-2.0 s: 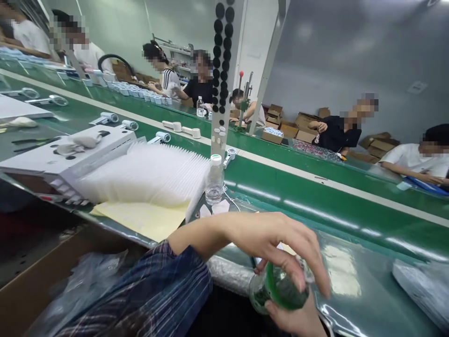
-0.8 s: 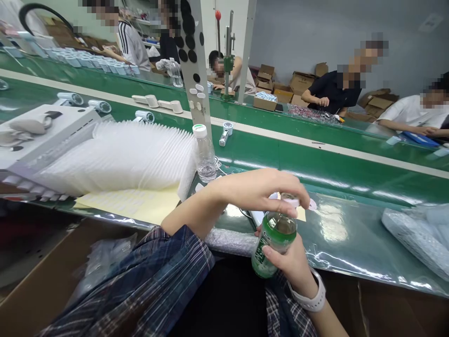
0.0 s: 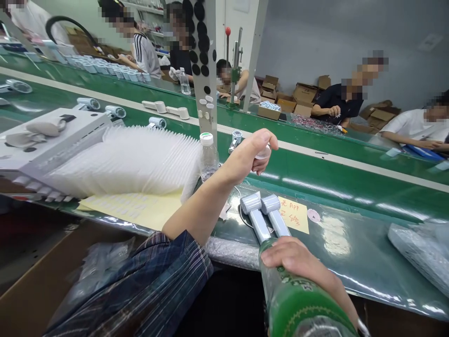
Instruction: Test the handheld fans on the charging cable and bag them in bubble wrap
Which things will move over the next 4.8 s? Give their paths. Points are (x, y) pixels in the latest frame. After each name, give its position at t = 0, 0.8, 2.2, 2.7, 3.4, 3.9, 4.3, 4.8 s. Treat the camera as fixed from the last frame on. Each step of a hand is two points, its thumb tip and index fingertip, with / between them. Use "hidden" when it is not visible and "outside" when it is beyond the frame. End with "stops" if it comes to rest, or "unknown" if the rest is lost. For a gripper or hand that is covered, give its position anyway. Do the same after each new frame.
green-labelled drink bottle: (298, 298) outside outside hidden hidden hidden hidden hidden
white bottle cap: (263, 153) (270, 159) (267, 144) (271, 143) (268, 141) (269, 140) (266, 140) (263, 145)
left hand: (274, 132)/(272, 148) (283, 143)/(280, 151) (278, 134)/(273, 138) (280, 136)/(268, 137) (276, 133)/(267, 135) (277, 135)/(268, 139) stops

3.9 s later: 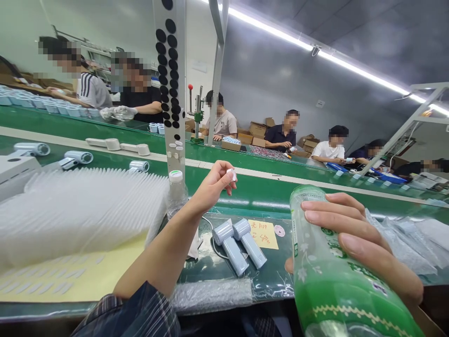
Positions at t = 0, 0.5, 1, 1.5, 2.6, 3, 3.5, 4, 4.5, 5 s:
green-labelled drink bottle: (330, 268) (332, 265) (333, 265) (333, 264) (332, 262) (331, 261) (338, 262) (316, 275) (301, 283) (271, 265)
white bottle cap: (232, 174) (230, 174) (228, 178) (229, 179) (231, 181) (231, 182) (234, 176) (240, 197) (253, 240) (259, 238)
left hand: (237, 171)/(232, 172) (237, 171)/(230, 169) (237, 173)/(232, 170) (232, 168)/(233, 172) (237, 172)/(235, 172) (235, 171)/(235, 174) (242, 175)/(236, 175) (242, 179)/(241, 181) (255, 254)/(272, 226) (257, 247)/(257, 246)
right hand: (303, 245)/(316, 257) (312, 240)/(322, 258) (314, 240)/(322, 258) (320, 242)/(323, 257) unknown

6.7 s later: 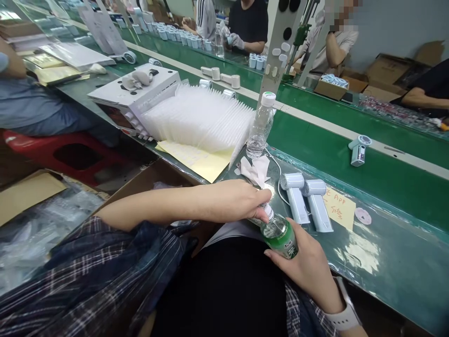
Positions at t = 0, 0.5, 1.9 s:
white bottle cap: (267, 211) (267, 213) (265, 222)
left hand: (267, 221)/(255, 208) (263, 223)/(282, 209) (268, 231)/(265, 223)
right hand: (269, 244)/(283, 219) (266, 244)/(279, 218) (266, 257)/(271, 224)

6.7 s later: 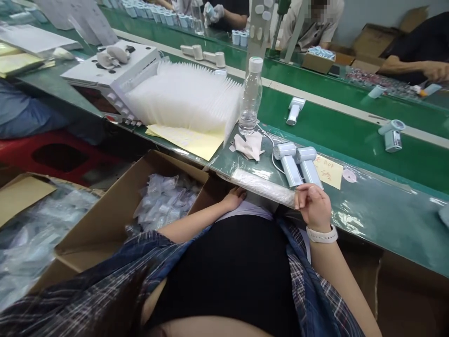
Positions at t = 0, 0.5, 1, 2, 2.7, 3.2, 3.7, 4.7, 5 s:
light blue handheld fan: (389, 134) (389, 134) (359, 133) (287, 130) (280, 128) (284, 138) (291, 143) (277, 125) (279, 127)
light blue handheld fan: (394, 136) (394, 136) (368, 129) (304, 114) (297, 123) (300, 127) (317, 136) (294, 120) (296, 121)
light blue handheld fan: (288, 162) (288, 162) (289, 169) hidden (305, 141) (305, 137) stops
light blue handheld fan: (309, 167) (309, 167) (309, 167) hidden (317, 132) (320, 129) stops
white charging cable: (272, 148) (272, 148) (272, 148) (272, 148) (272, 148) (299, 190) (313, 161) (271, 173) (267, 174)
left hand: (249, 195)/(247, 190) (275, 194)/(296, 196) (292, 168)/(299, 157) (287, 111)/(298, 123) (283, 99)/(290, 134) (286, 117)/(293, 147) (295, 125)/(298, 150) (266, 99)/(281, 131) (268, 107)/(281, 135)
right hand: (310, 184)/(298, 189) (398, 177)/(392, 179) unknown

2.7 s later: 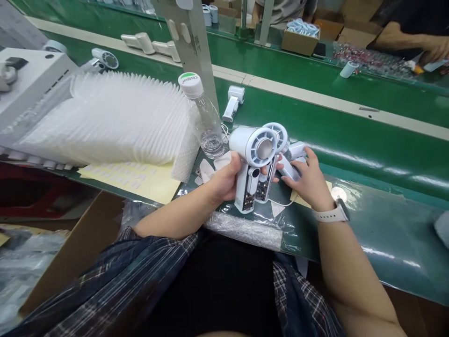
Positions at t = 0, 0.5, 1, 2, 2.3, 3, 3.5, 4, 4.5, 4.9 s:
light blue handheld fan: (249, 167) (255, 181) (265, 185) (246, 161) (249, 161) (240, 159) (248, 166) (263, 157) (265, 168) (272, 169)
light blue handheld fan: (269, 159) (274, 165) (296, 175) (266, 155) (269, 154) (266, 156) (269, 157) (317, 169) (304, 173) (304, 172)
white charging cable: (281, 203) (287, 215) (298, 190) (229, 213) (223, 214) (231, 214) (241, 222) (264, 204) (286, 198) (283, 197)
left hand: (237, 149)/(261, 179) (245, 174)/(267, 194) (263, 179)/(274, 194) (214, 149)/(251, 172) (218, 160)/(251, 174) (208, 139)/(249, 165) (219, 161)/(259, 172) (262, 162)/(269, 171) (275, 189)/(269, 173) (278, 189)/(274, 172)
right hand: (286, 176)/(292, 167) (299, 199)/(298, 201) (302, 191)/(297, 190) (246, 206)/(242, 218) (252, 204)/(245, 214) (259, 204)/(254, 216) (266, 203)/(261, 217) (291, 187)/(296, 175) (291, 187)/(289, 178) (293, 185)/(289, 178)

